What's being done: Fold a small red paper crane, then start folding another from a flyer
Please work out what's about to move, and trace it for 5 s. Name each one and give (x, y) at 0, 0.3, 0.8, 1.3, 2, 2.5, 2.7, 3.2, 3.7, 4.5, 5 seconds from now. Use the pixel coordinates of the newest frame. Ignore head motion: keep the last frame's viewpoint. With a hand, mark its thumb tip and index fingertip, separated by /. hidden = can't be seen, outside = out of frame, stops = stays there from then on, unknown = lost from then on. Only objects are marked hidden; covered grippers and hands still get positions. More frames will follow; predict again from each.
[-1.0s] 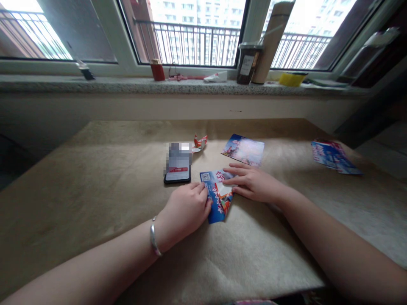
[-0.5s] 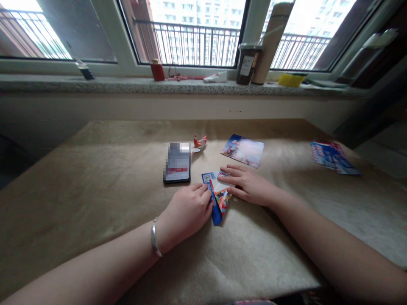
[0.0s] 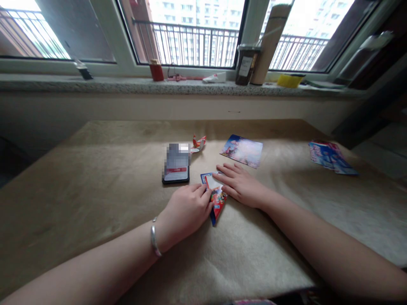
blue and red printed flyer: (217, 194) (217, 194) (216, 192) (216, 193) (215, 192) (216, 192) (216, 192) (216, 191) (217, 190) (217, 186) (218, 185)
left hand: (213, 202)/(213, 194) (211, 202)/(213, 194) (210, 199)/(212, 194) (211, 199)/(210, 195) (212, 198)/(210, 194) (213, 198)/(212, 191) (213, 199)/(214, 190) (214, 199)/(213, 192) (216, 200)/(218, 191) (218, 202)/(229, 200) (217, 202)/(228, 199)
right hand: (221, 189)/(213, 176) (221, 187)/(214, 178) (226, 191)/(215, 184) (224, 190)/(213, 183) (224, 188)/(212, 182) (224, 189)/(212, 183) (224, 190)/(213, 184) (223, 192)/(223, 193) (225, 191)/(226, 193) (224, 190)/(226, 189) (230, 192)/(227, 197)

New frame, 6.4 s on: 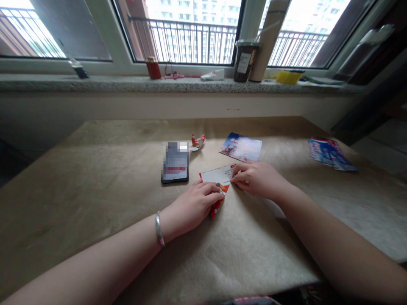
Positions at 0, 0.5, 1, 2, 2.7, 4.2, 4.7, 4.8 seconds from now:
left hand: (217, 201)/(227, 200) (217, 202)/(227, 201) (216, 201)/(227, 200) (216, 201)/(227, 200) (222, 216)/(228, 201) (208, 200)/(218, 191) (207, 192)/(208, 193) (207, 192)/(207, 194)
right hand: (237, 181)/(233, 184) (239, 177)/(234, 179) (239, 171)/(235, 173) (244, 164)/(241, 164) (227, 187)/(225, 188) (224, 189)/(221, 192) stops

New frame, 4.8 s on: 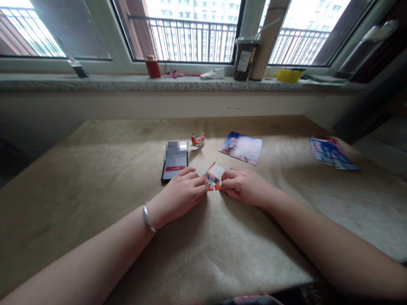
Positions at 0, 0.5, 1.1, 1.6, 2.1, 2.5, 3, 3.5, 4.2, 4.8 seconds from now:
left hand: (206, 191)/(206, 193) (199, 191)/(201, 194) (193, 192)/(195, 198) (188, 192)/(190, 199) (182, 193)/(185, 200) (203, 192)/(212, 189) (200, 194)/(211, 192) (200, 195)/(207, 193) (201, 192)/(208, 192) (200, 193)/(205, 193)
right hand: (224, 188)/(221, 192) (225, 189)/(221, 192) (226, 189)/(222, 192) (225, 189)/(222, 192) (227, 190)/(223, 192) (222, 188)/(214, 190) (226, 188)/(219, 190) (230, 185)/(222, 186) (236, 182)/(227, 187) (244, 179)/(234, 185)

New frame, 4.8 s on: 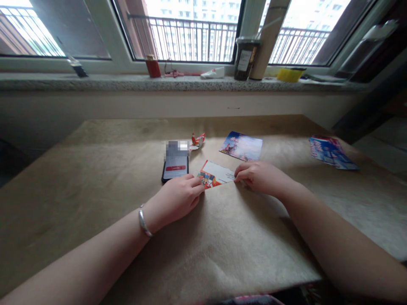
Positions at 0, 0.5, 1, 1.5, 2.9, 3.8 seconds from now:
blue and red printed flyer: (214, 176) (215, 176) (215, 176) (215, 177) (223, 192) (224, 188)
left hand: (200, 193)/(205, 193) (200, 193)/(204, 194) (199, 194)/(201, 197) (199, 193)/(202, 195) (209, 208)/(218, 204) (206, 201)/(210, 197)
right hand: (244, 179)/(235, 185) (253, 175)/(242, 182) (256, 173)/(246, 180) (257, 172)/(251, 179) (229, 180)/(223, 176) (228, 182)/(222, 176)

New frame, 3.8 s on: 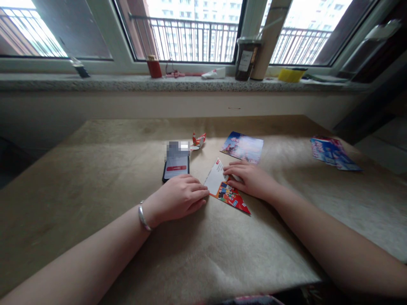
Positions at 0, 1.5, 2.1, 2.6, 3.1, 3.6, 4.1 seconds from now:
blue and red printed flyer: (224, 188) (218, 180) (224, 180) (223, 179) (223, 180) (218, 187) (216, 186)
left hand: (206, 201)/(211, 196) (206, 203)/(213, 196) (207, 201)/(211, 198) (205, 203)/(210, 197) (206, 203)/(214, 191) (209, 202)/(217, 188) (208, 200)/(215, 191)
right hand: (228, 182)/(223, 176) (230, 190)/(225, 187) (237, 178)/(226, 160) (235, 174)/(234, 144) (234, 184)/(223, 173) (225, 196)/(218, 184) (226, 198)/(216, 185)

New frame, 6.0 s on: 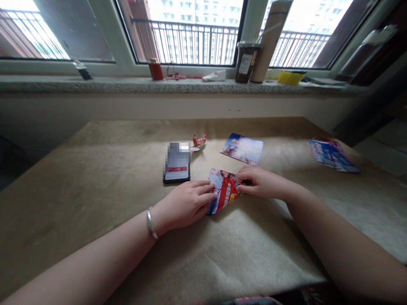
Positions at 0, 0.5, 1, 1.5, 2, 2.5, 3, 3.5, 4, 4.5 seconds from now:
blue and red printed flyer: (223, 189) (222, 193) (221, 196) (218, 197) (219, 198) (222, 200) (222, 198) (222, 198) stops
right hand: (236, 189)/(237, 192) (233, 182)/(237, 186) (229, 182)/(226, 179) (227, 190)/(219, 188) (226, 190)/(219, 186) (225, 190)/(214, 185) (225, 185)/(222, 182) (229, 206)/(218, 185) (228, 194)/(220, 182) (224, 191)/(219, 179)

